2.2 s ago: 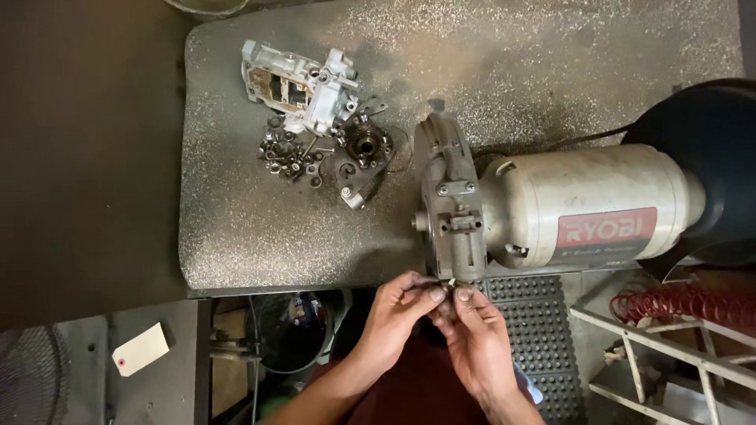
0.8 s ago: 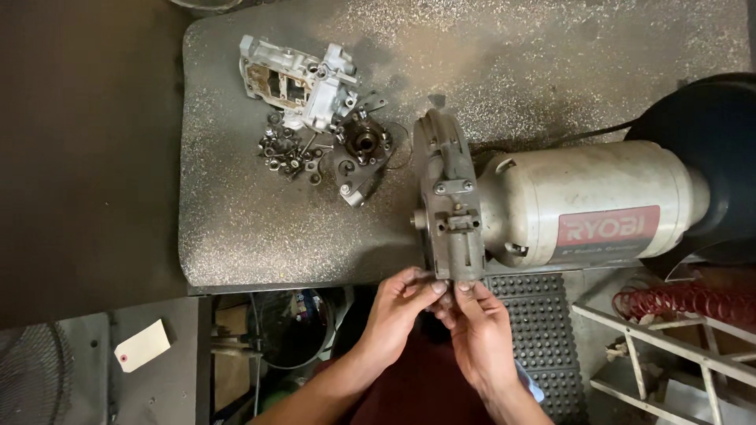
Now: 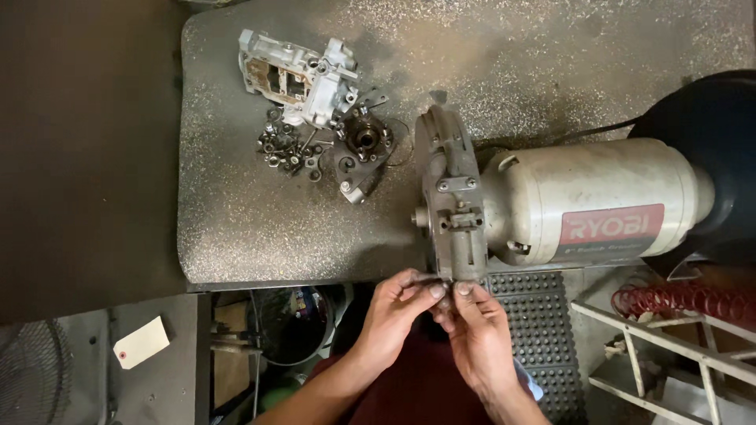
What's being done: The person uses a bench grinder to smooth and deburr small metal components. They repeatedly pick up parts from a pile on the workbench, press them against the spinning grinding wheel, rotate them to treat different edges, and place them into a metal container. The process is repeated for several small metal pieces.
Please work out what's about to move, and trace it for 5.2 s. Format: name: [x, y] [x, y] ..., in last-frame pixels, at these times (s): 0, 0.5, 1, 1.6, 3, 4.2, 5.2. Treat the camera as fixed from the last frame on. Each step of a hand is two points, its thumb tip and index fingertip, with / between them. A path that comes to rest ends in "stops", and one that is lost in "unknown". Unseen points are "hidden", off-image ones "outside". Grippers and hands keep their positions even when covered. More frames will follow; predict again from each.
hex-head metal plug bolt: [449, 284] [435, 323] [332, 307] [189, 240] [166, 283] outside hidden
steel hex nut: hidden hidden hidden hidden [257, 163] outside [356, 301]
left hand: [441, 290]/[436, 293] [426, 340]/[431, 301] [312, 308]/[302, 298] [193, 243]/[195, 234] [169, 291]/[167, 282] outside [338, 313]/[349, 292]
right hand: [458, 288]/[456, 303] [446, 328]/[435, 322] [344, 296]/[340, 291] [284, 178]/[269, 151] [254, 170]/[265, 155] outside [363, 317]/[372, 295]

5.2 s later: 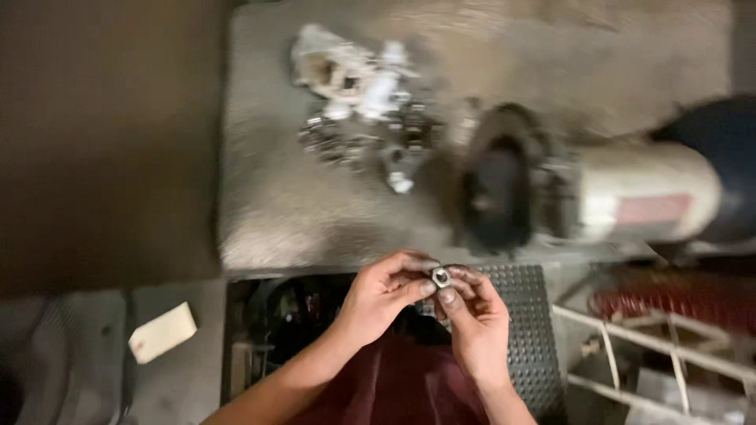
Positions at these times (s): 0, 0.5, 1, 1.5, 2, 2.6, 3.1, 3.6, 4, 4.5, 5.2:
steel hex nut: [441, 277] [499, 264] [496, 261] [503, 261] [499, 266] [502, 264] [509, 264] [499, 262] [506, 264] [504, 263] [504, 272]
left hand: [429, 286]/[436, 269] [497, 272]/[500, 269] [492, 261]/[479, 269] [497, 263]/[492, 268] [496, 271]/[495, 266] [498, 262]/[492, 269] [504, 265]/[499, 273] [496, 264]/[494, 263] [506, 267]/[504, 264] [503, 267]/[496, 270] [500, 279]/[498, 274]
right hand: [445, 292]/[450, 274] [501, 278]/[503, 271] [501, 263]/[505, 267] [510, 266]/[513, 269] [503, 271]/[505, 271] [505, 267]/[508, 269] [513, 272]/[512, 270] [505, 268]/[506, 267] [512, 274]/[511, 266] [509, 272]/[506, 267] [505, 279]/[502, 272]

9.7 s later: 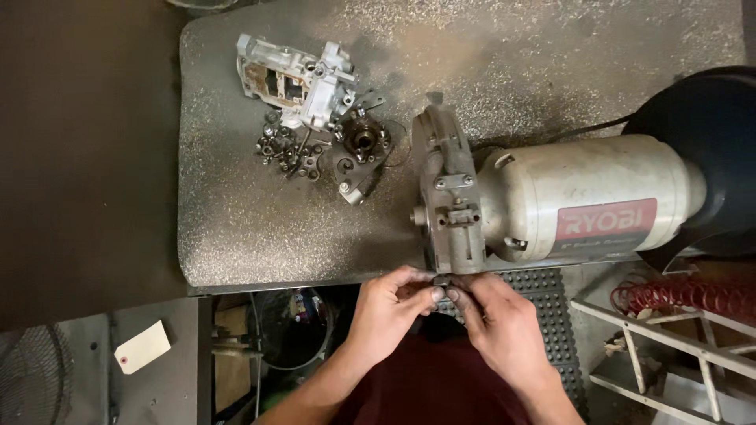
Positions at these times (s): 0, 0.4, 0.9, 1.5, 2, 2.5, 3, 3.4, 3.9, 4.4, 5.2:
left hand: [438, 294]/[436, 285] [434, 280]/[432, 278] [432, 285]/[430, 281] [429, 279]/[428, 272] [434, 287]/[432, 285] [431, 282]/[424, 276] [427, 294]/[426, 281] [430, 297]/[432, 277] [433, 286]/[435, 280] [438, 282]/[432, 284] [433, 288]/[423, 286]
right hand: [455, 295]/[454, 281] [444, 284]/[441, 294] [446, 287]/[448, 291] [437, 286]/[432, 290] [444, 293]/[446, 298] [441, 283]/[437, 286] [444, 296]/[441, 289] [444, 301]/[447, 280] [445, 292]/[445, 288] [448, 284]/[453, 297] [444, 290]/[445, 294]

